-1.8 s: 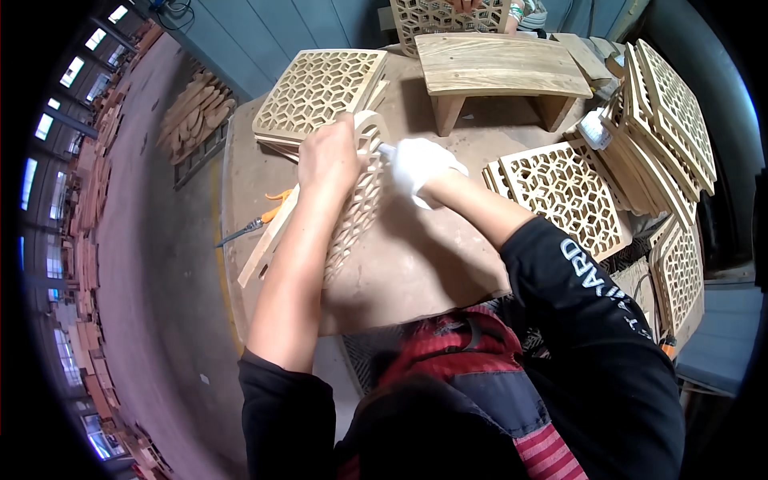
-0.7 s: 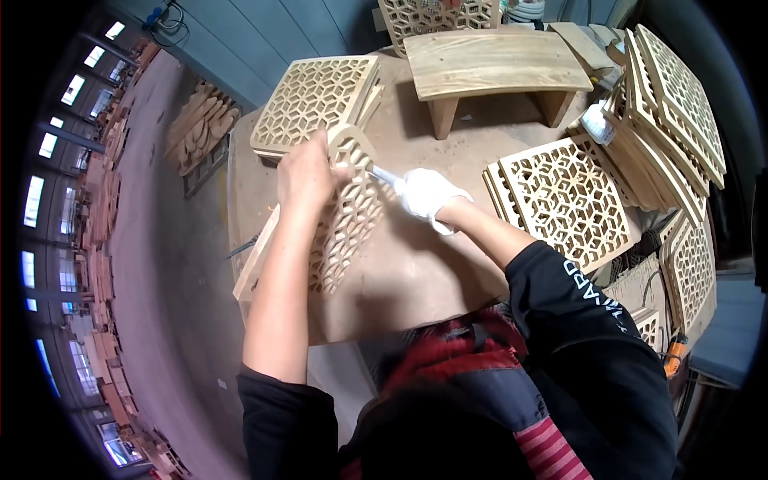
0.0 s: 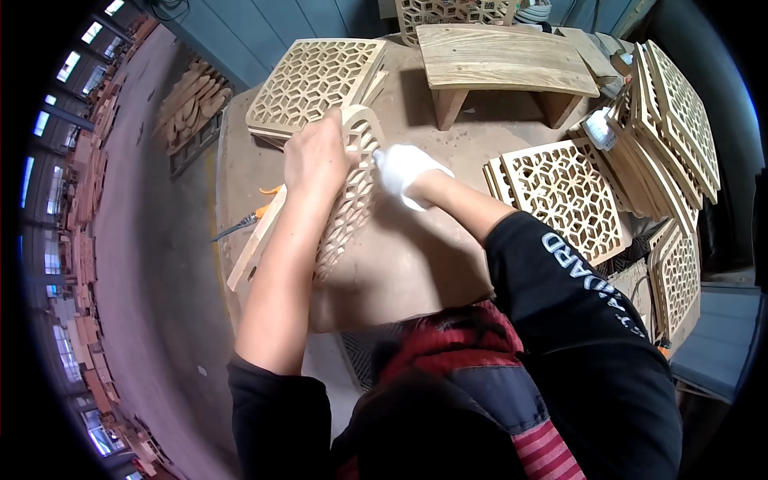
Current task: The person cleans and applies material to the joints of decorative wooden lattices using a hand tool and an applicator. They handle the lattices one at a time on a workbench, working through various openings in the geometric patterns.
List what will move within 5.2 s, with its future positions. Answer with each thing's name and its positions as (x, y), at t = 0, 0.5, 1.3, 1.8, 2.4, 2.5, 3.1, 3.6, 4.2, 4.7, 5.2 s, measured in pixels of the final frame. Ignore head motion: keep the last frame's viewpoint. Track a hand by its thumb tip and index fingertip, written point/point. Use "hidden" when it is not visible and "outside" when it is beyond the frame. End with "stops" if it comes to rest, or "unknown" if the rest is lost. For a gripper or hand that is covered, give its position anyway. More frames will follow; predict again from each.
slim gray hand tool: (379, 157) (385, 162) (375, 160) (425, 199) (383, 163) (377, 160) (378, 160) (379, 158) (379, 156) (378, 153) (401, 180)
left hand: (357, 154)/(334, 129) (349, 158)/(331, 134) (353, 163)/(331, 130) (341, 156)/(320, 125) (350, 157)/(332, 124) (349, 156)/(329, 124) (350, 157)/(327, 129) (355, 151)/(333, 125) (353, 155)/(330, 122) (353, 152)/(330, 116) (342, 149)/(323, 118)
right hand: (378, 167)/(383, 165) (383, 176)/(385, 175) (381, 174)/(381, 177) (437, 212)/(428, 206) (388, 169)/(392, 178) (379, 168)/(383, 171) (390, 175)/(395, 178) (386, 168)/(394, 172) (391, 175)/(393, 174) (391, 172)/(392, 171) (412, 188)/(417, 197)

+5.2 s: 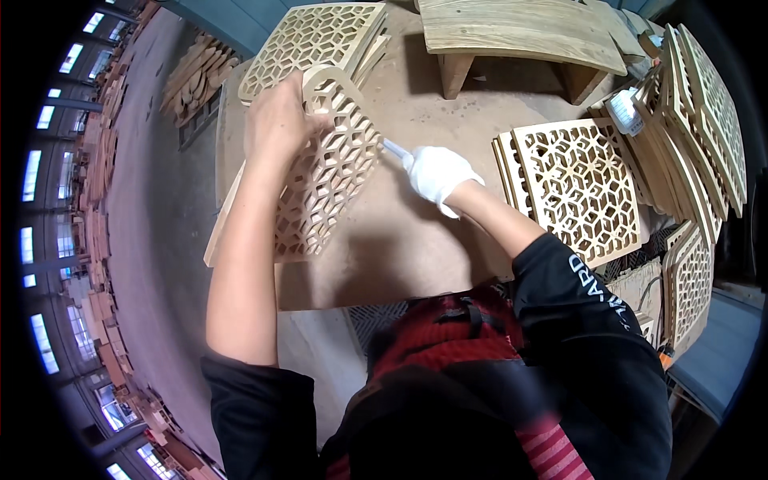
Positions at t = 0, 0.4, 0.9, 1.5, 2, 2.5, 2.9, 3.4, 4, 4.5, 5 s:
slim gray hand tool: (398, 152) (389, 149) (376, 144) (373, 136) (376, 140) (417, 170) (378, 139) (390, 150) (405, 164) (393, 158) (382, 152)
left hand: (327, 121)/(307, 87) (333, 123)/(311, 91) (329, 121)/(305, 97) (331, 125)/(307, 94) (325, 126)/(296, 100) (323, 118)/(301, 91) (319, 120)/(300, 94) (326, 118)/(308, 92) (321, 120)/(297, 90) (325, 119)/(300, 92) (324, 125)/(296, 105)
right hand: (410, 162)/(416, 171) (374, 143)/(386, 147) (388, 151)/(392, 156) (382, 147)/(387, 152) (390, 149)/(392, 155) (426, 183)/(432, 190) (393, 153)/(395, 160) (381, 149)/(381, 148) (412, 173)/(419, 180) (381, 150)/(388, 156) (392, 166)/(394, 166)

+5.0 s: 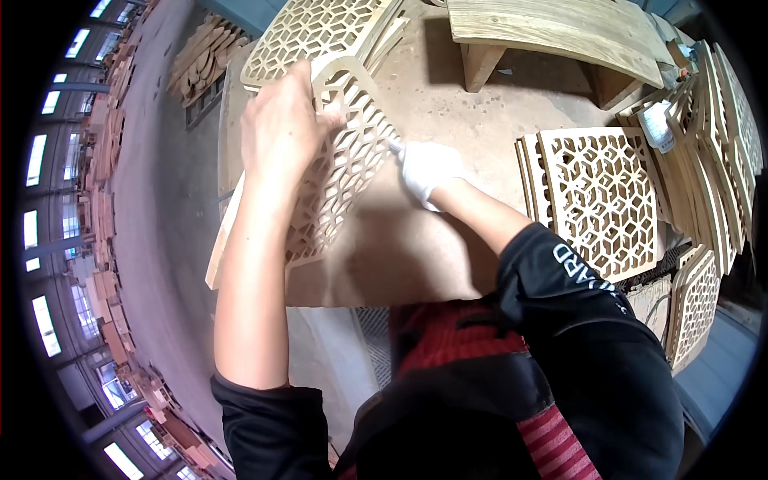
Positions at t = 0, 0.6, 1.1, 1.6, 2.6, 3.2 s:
curved wooden lattice panel: (329, 161) (330, 162) (331, 161) (326, 160) (315, 152) (305, 149)
slim gray hand tool: (396, 146) (392, 145) (389, 143) (389, 137) (380, 141) (367, 130)
left hand: (333, 119)/(301, 95) (338, 114)/(307, 84) (336, 114)/(305, 89) (332, 111)/(307, 85) (322, 104)/(291, 82) (306, 101)/(285, 77)
right hand: (407, 162)/(408, 161) (403, 149)/(401, 151) (404, 155)/(400, 157) (400, 150)/(403, 156) (389, 151)/(393, 148) (378, 147)/(382, 140)

